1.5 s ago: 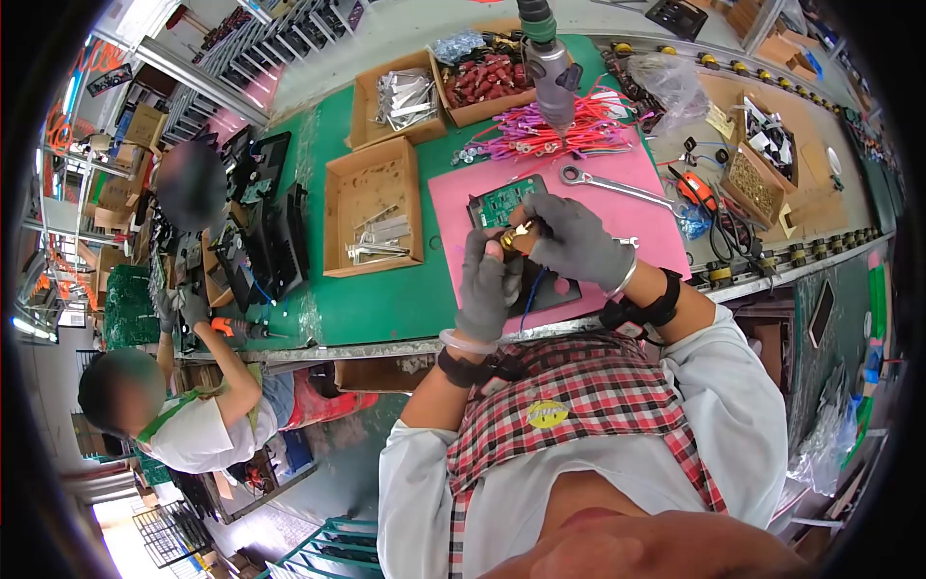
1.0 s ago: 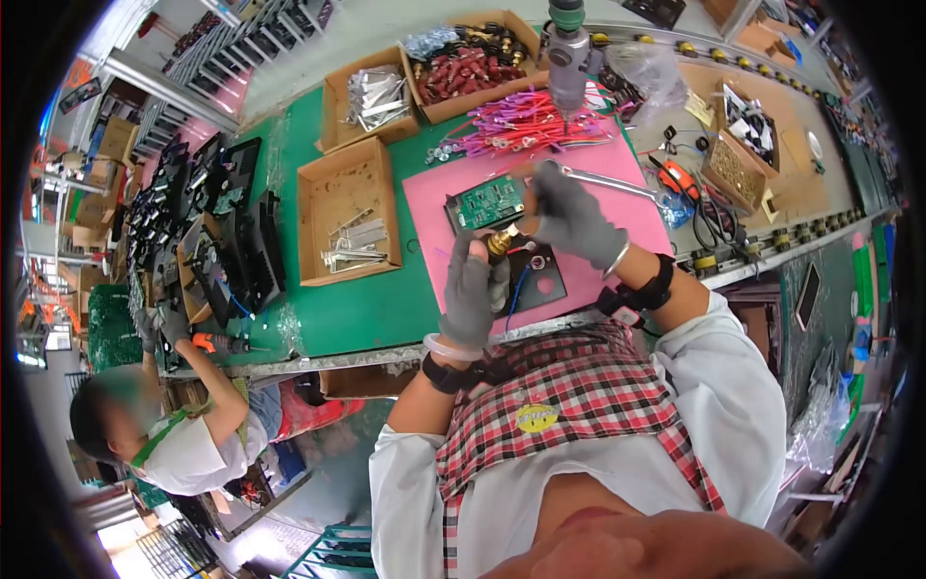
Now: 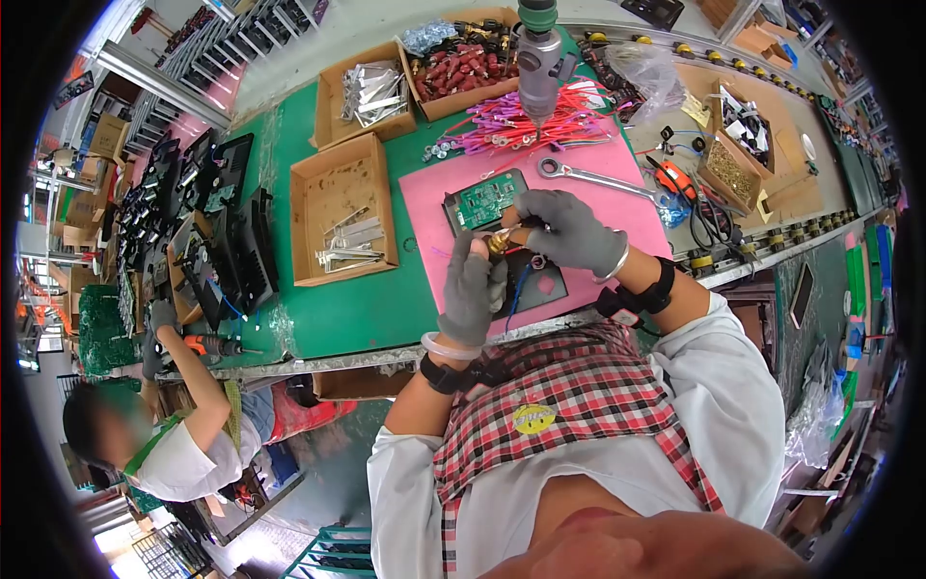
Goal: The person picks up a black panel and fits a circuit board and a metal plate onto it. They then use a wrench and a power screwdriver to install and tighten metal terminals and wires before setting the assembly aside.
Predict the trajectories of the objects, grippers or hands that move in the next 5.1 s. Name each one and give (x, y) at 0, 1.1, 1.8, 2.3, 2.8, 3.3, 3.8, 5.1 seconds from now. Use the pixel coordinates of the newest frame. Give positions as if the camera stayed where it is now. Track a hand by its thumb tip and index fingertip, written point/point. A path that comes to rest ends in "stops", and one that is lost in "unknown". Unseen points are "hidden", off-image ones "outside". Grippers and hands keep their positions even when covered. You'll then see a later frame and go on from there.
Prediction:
small brass nut: (515, 227) (584, 196) stops
left hand: (479, 248)/(493, 238) (468, 245)/(491, 247) (473, 247)/(496, 251) (471, 249)/(497, 260) (460, 249)/(485, 261) (471, 244)/(492, 257) (467, 244)/(486, 249) (475, 247)/(491, 249)
right hand: (521, 237)/(514, 220) (585, 200)/(582, 189) (510, 254)/(500, 234) (519, 241)/(512, 216) (518, 243)/(508, 197) (513, 248)/(497, 201) (506, 254)/(498, 235) (511, 252)/(501, 232)

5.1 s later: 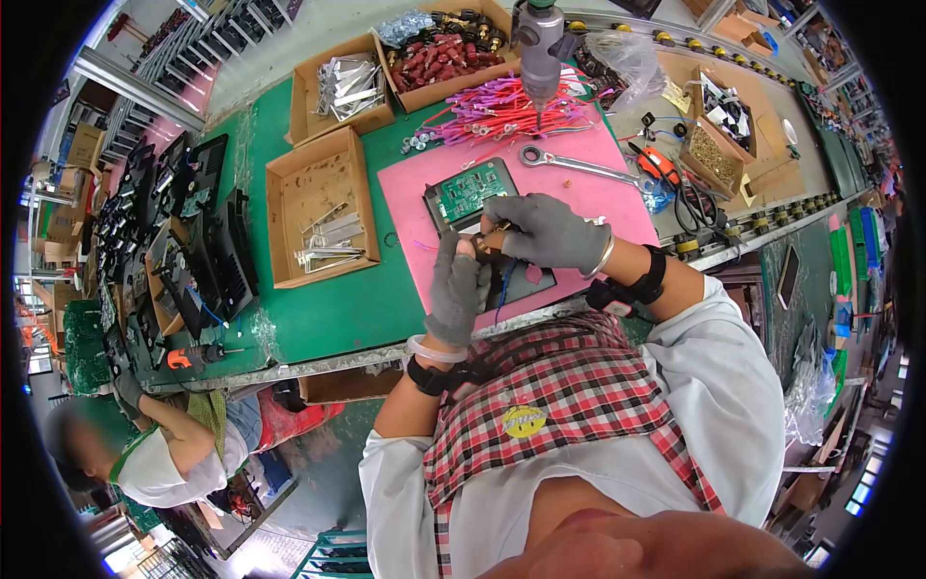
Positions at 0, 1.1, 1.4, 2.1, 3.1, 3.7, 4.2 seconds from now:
black panel with green circuit board and wires: (486, 233) (486, 233) (486, 233) (475, 238) (473, 243) (473, 243) (456, 249)
brass and black terminal post: (482, 243) (475, 254) (460, 256) (427, 300) (470, 292) (473, 345) (451, 348)
large brass nut: (501, 227) (591, 184) stops
black insulating ring: hidden hidden (459, 258) (424, 305) (491, 271) (552, 255) hidden
left hand: (461, 238)/(477, 240) (446, 245)/(473, 261) (435, 249)/(460, 263) (399, 297)/(428, 292) (439, 285)/(472, 289) (456, 328)/(471, 358) (430, 340)/(451, 361)
right hand: (498, 242)/(487, 222) (594, 197)/(590, 182) (562, 244)/(552, 220) (489, 259)/(498, 241) (494, 288)/(493, 259) (544, 252)/(542, 219) (497, 259)/(495, 272)

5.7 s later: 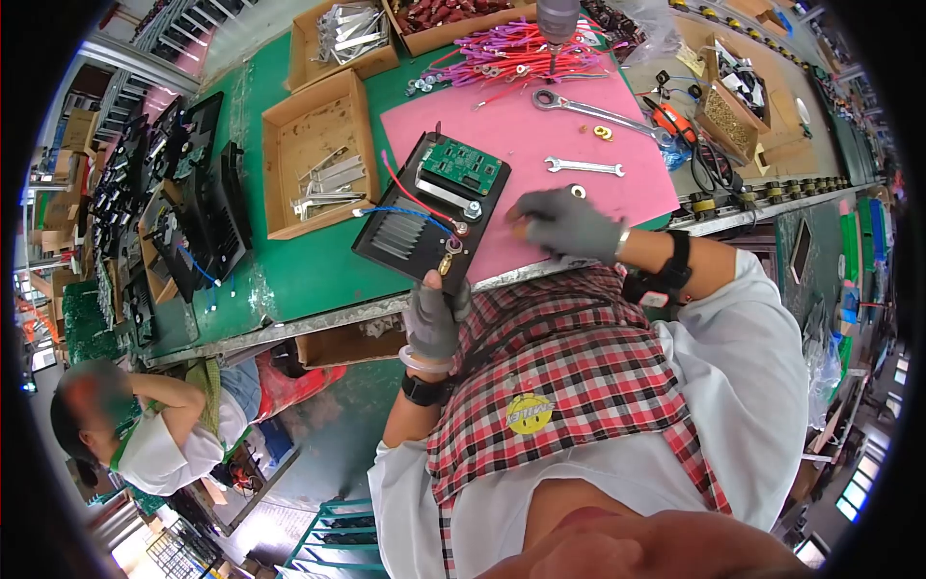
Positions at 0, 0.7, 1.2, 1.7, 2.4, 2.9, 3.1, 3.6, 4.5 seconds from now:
black panel with green circuit board and wires: (433, 211) (451, 190) stops
brass and black terminal post: (444, 268) (464, 245) (462, 243) hidden hidden (463, 244) stops
large brass nut: (606, 135) (606, 135) (606, 135) (606, 135) (606, 135) (606, 135) (606, 135) (567, 164) (464, 244)
black insulating ring: (576, 193) (556, 198) (461, 238) hidden hidden (462, 245) (462, 245) (463, 244) hidden
left hand: (427, 272)/(461, 274) (448, 253)/(480, 263) (440, 253)/(482, 253) (441, 253)/(479, 252) (443, 254)/(477, 254) stops
right hand: (521, 228)/(514, 215) (564, 215)/(551, 200) (491, 249)/(459, 240) (487, 254)/(457, 235) (473, 252)/(465, 237) (477, 245)/(467, 232) (475, 247)/(468, 231) (557, 153)/(553, 137) (477, 245)/(470, 231)

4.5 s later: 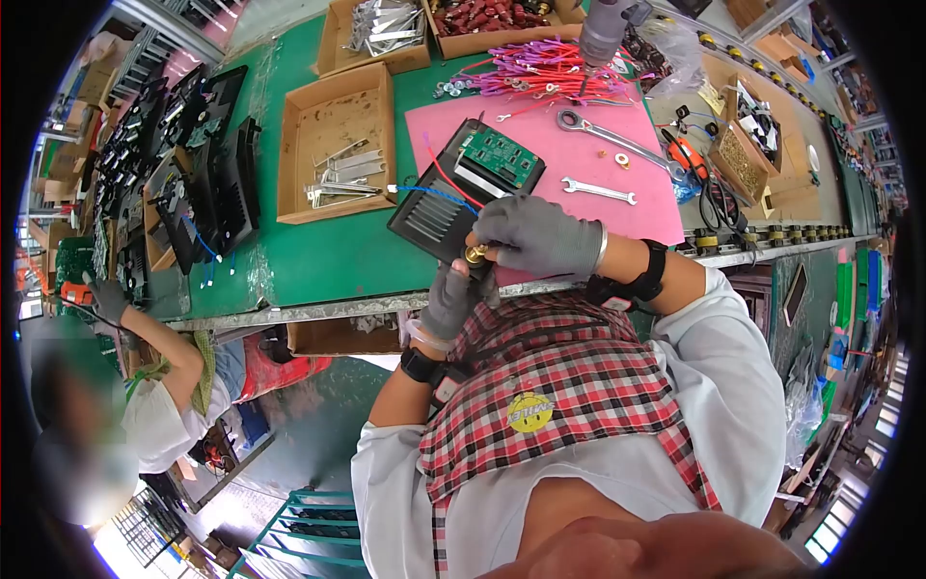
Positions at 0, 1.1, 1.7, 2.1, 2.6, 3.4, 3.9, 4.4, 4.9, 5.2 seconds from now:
left hand: (452, 260)/(490, 270) (453, 259)/(491, 267) (453, 260)/(491, 266) (454, 260)/(491, 267) (459, 261)/(489, 272) (464, 268)/(473, 259) (474, 276)/(480, 260) stops
right hand: (489, 256)/(484, 242) (486, 262)/(474, 245) (491, 256)/(487, 238) (491, 257)/(479, 239) (485, 260)/(479, 243) (485, 267)/(479, 254) (491, 271)/(482, 254) (490, 270)/(475, 259) (500, 256)/(499, 245) (500, 250)/(500, 243)

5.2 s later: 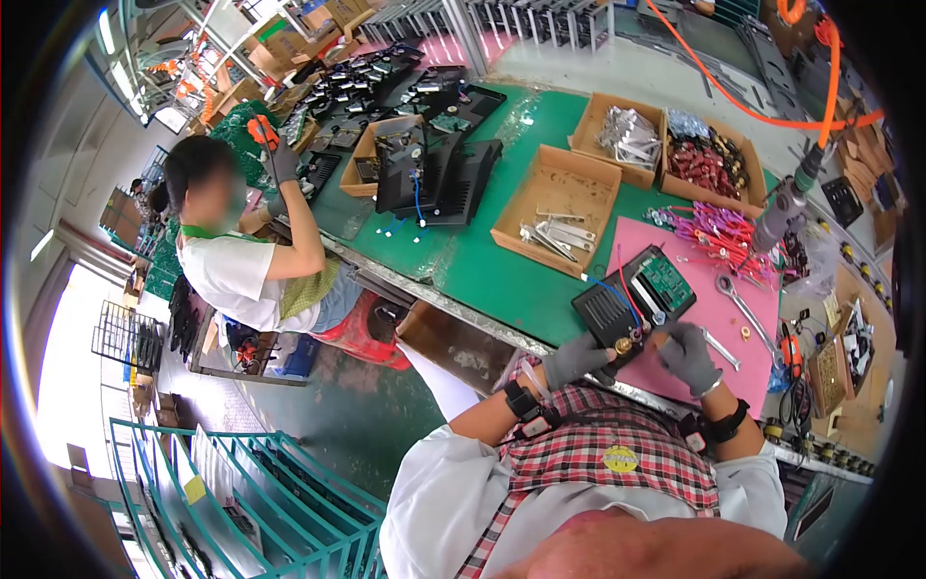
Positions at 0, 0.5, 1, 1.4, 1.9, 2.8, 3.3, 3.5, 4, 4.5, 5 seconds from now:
brass and black terminal post: (624, 346) (625, 343) (624, 344) (624, 344) (626, 346) (641, 355) (644, 355) (650, 351) stops
large silver ratchet wrench: (750, 314) (750, 314) (750, 314) (750, 314) (750, 314) (749, 313) (762, 320) (712, 365) (704, 358) (702, 343) (691, 385)
large brass nut: (624, 346) (625, 345) (624, 344) (624, 344) (627, 346) (641, 355) (644, 355) (650, 351) (649, 354) stops
black insulating ring: hidden (625, 346) (624, 345) (623, 345) (629, 348) (641, 356) (644, 356) (650, 352) hidden hidden hidden
left hand: (614, 353)/(622, 348) (616, 349)/(623, 346) (615, 349)/(622, 346) (614, 350)/(621, 348) (615, 353)/(621, 348) (619, 312)/(621, 309) (610, 306)/(603, 312) (614, 302)/(612, 315) (611, 325)/(611, 316) (608, 312)/(611, 316) (609, 311)/(612, 314)
right hand: (646, 345)/(645, 343) (646, 350)/(641, 343) (641, 347)/(636, 340) (640, 348)/(638, 338) (628, 352)/(632, 346) (754, 322)/(756, 315) (765, 327)/(765, 317) (712, 364)/(714, 357) (693, 358)/(705, 353) (699, 347)/(705, 340) (683, 380)/(689, 382)

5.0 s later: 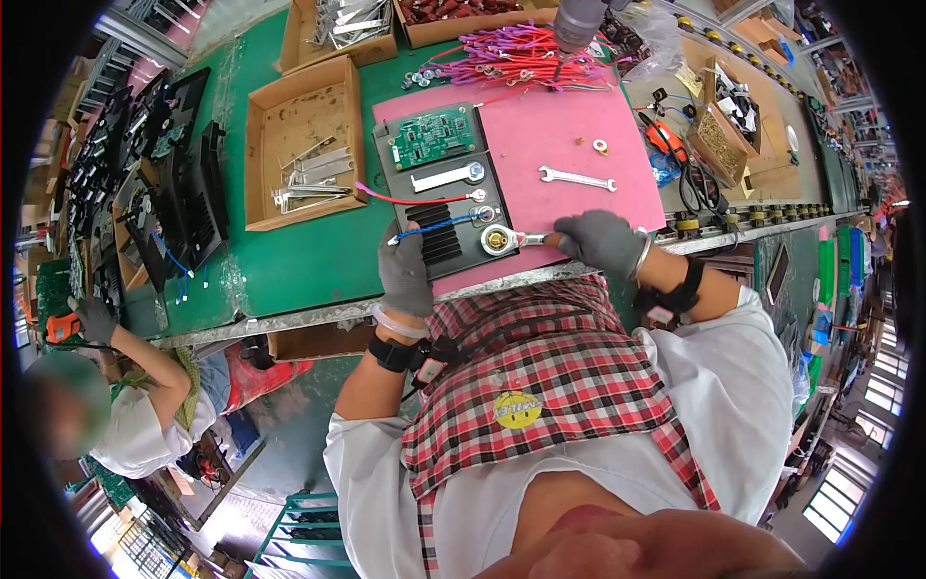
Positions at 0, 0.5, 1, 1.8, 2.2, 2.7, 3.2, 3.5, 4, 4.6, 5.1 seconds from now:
large silver ratchet wrench: (567, 239) (559, 204) (568, 234) (625, 131) stops
flat silver metal strip: hidden hidden hidden hidden hidden hidden hidden hidden (304, 154) (484, 247) (489, 253)
left hand: (415, 224)/(422, 223) (421, 227)/(424, 229) (410, 223)/(420, 219) (422, 233)/(437, 237) (436, 234)/(448, 230) (435, 251)/(431, 242) (291, 194)/(286, 191) (277, 164)/(278, 155) (283, 160)/(278, 158) (447, 282)/(454, 269) (444, 288)/(469, 261)
right hand: (553, 242)/(562, 237) (552, 210)/(558, 202) (552, 236)/(561, 235) (628, 141)/(629, 131) (584, 153)/(578, 132) (604, 154)/(602, 137) (604, 159)/(601, 149) (610, 163)/(606, 155) (610, 166)/(603, 151) (603, 159)/(595, 147) (601, 157)/(593, 140)

